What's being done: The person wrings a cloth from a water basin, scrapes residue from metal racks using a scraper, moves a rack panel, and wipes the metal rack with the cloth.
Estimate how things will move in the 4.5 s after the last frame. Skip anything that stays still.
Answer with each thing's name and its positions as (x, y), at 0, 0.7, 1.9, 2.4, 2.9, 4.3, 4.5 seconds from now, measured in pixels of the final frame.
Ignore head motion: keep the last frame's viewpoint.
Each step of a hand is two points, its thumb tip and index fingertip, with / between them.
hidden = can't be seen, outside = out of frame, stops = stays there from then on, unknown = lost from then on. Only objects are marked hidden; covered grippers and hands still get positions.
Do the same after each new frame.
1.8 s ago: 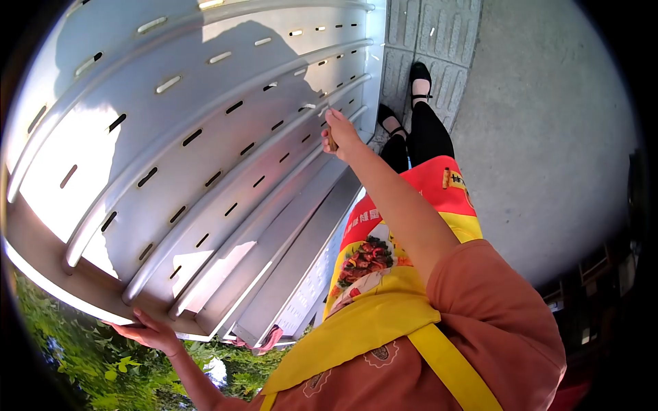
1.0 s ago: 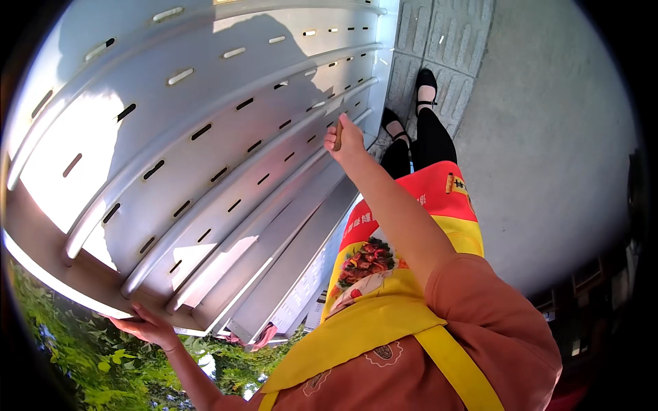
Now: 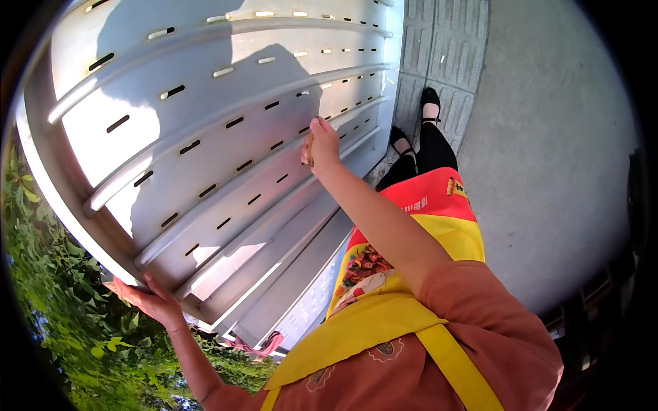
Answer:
wooden-handled metal scraper: (314, 132) (319, 114) (326, 113) (346, 98) (361, 91) (289, 76) (298, 82)
right hand: (311, 120)/(307, 120) (316, 106)/(312, 107) (328, 108)/(324, 109) (350, 93)/(350, 90) (360, 86)/(360, 85) (277, 84)/(289, 73) (287, 84)/(293, 78)

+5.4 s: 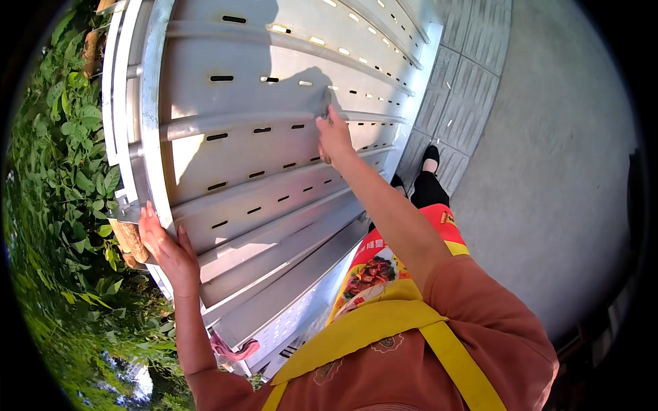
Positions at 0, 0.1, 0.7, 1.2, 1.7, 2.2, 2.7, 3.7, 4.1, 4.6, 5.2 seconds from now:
wooden-handled metal scraper: (327, 116) (319, 123) (321, 138) (304, 116) (267, 121) (298, 102) (352, 87) (321, 21) (328, 4) (334, 14) (295, 13)
left hand: (177, 228)/(153, 211) (177, 228)/(153, 212) (176, 229)/(150, 213) (175, 228)/(150, 213) (174, 227)/(148, 214) (173, 228)/(148, 215) (173, 238)/(129, 225) (155, 98)/(133, 56) unknown
right hand: (316, 122)/(328, 108) (313, 124)/(324, 110) (326, 123)/(325, 116) (301, 122)/(305, 107) (276, 129)/(277, 103) (297, 103)/(307, 87) (356, 85)/(354, 94) (329, 28)/(336, 39) (340, 15)/(349, 27) (339, 25)/(349, 39) (308, 17)/(320, 31)

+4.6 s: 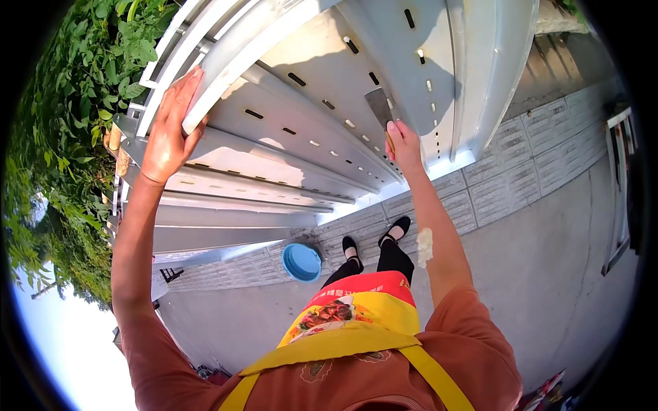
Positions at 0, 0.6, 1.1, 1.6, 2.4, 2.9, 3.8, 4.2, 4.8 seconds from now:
wooden-handled metal scraper: (386, 119) (354, 104) (316, 184) (155, 260) (141, 169) (120, 313) hidden hidden hidden
left hand: (198, 116)/(202, 73) (196, 131)/(194, 88) (193, 161)/(164, 136) (268, 311)/(265, 306) (301, 330)/(299, 325) (317, 343)/(315, 340) outside (391, 405)/(394, 404) outside
right hand: (385, 123)/(383, 138) (365, 105)/(364, 122) (318, 171)/(317, 176) (183, 258)/(168, 237) (162, 160)/(157, 136) (157, 306)/(135, 312) outside outside outside

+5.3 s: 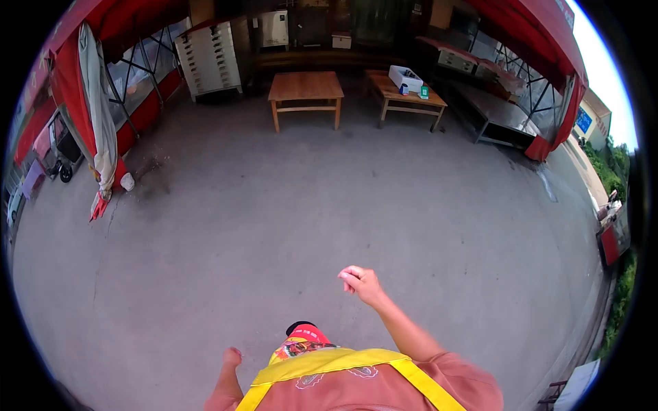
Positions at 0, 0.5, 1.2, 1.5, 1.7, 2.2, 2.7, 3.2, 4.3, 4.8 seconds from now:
left hand: (241, 357)/(240, 357) (297, 185)/(295, 186) (293, 136)/(290, 137) (336, 80)/(333, 81) (351, 66)/(350, 68) (326, 73)/(325, 74) (345, 46)/(343, 47) (337, 46)/(336, 47) (372, 26)/(371, 26) (379, 19)/(378, 19)
right hand: (344, 275)/(340, 277) (382, 165)/(384, 169) (368, 87)/(368, 87) (387, 94)/(388, 96) (390, 88)/(391, 89) (373, 66)/(373, 66) (372, 57)/(372, 58) (372, 48)/(372, 48) (389, 31)/(388, 32) (393, 23)/(393, 24)

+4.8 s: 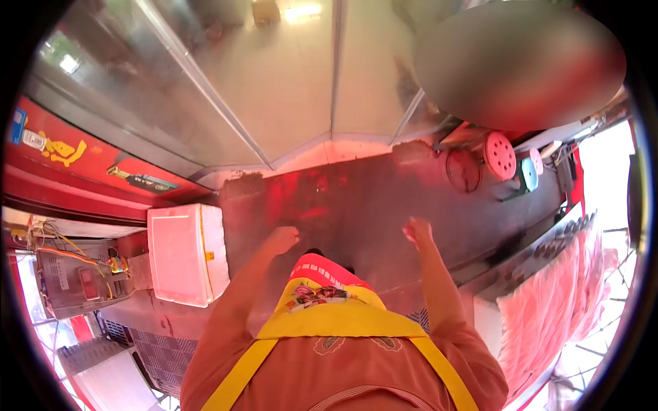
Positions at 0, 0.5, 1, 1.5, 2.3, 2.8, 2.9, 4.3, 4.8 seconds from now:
clear plastic door curtain panel: (272, 82) outside (263, 24) (269, 1) outside outside outside (214, 8) (179, 178)
clear plastic door curtain panel: (378, 72) (412, 9) (466, 45) (475, 70) outside outside outside outside (413, 39)
left hand: (298, 238)/(295, 236) (313, 40)/(313, 33) (276, 43)/(265, 34) (324, 10)/(324, 10) (307, 48)/(308, 50) (324, 17)/(319, 21) (324, 28)/(319, 32) (329, 87)/(333, 100) (402, 164)/(415, 166)
right hand: (410, 221)/(408, 223) (333, 28)/(333, 29) (417, 19)/(429, 19) (414, 58)/(416, 64) (393, 7)/(391, 9) (374, 7)/(373, 10) (366, 5)/(365, 8) (255, 119)/(256, 128) (226, 283)/(205, 293)

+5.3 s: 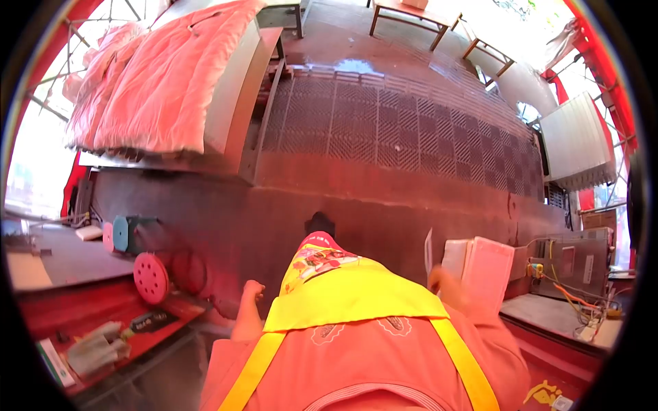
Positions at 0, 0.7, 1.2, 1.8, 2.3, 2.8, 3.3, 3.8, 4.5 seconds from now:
left hand: (263, 287)/(261, 286) (301, 100)/(298, 101) (316, 22)/(314, 24) outside outside outside outside outside outside
right hand: (439, 261)/(441, 260) (398, 112)/(399, 113) (382, 41)/(383, 44) outside outside outside outside outside outside

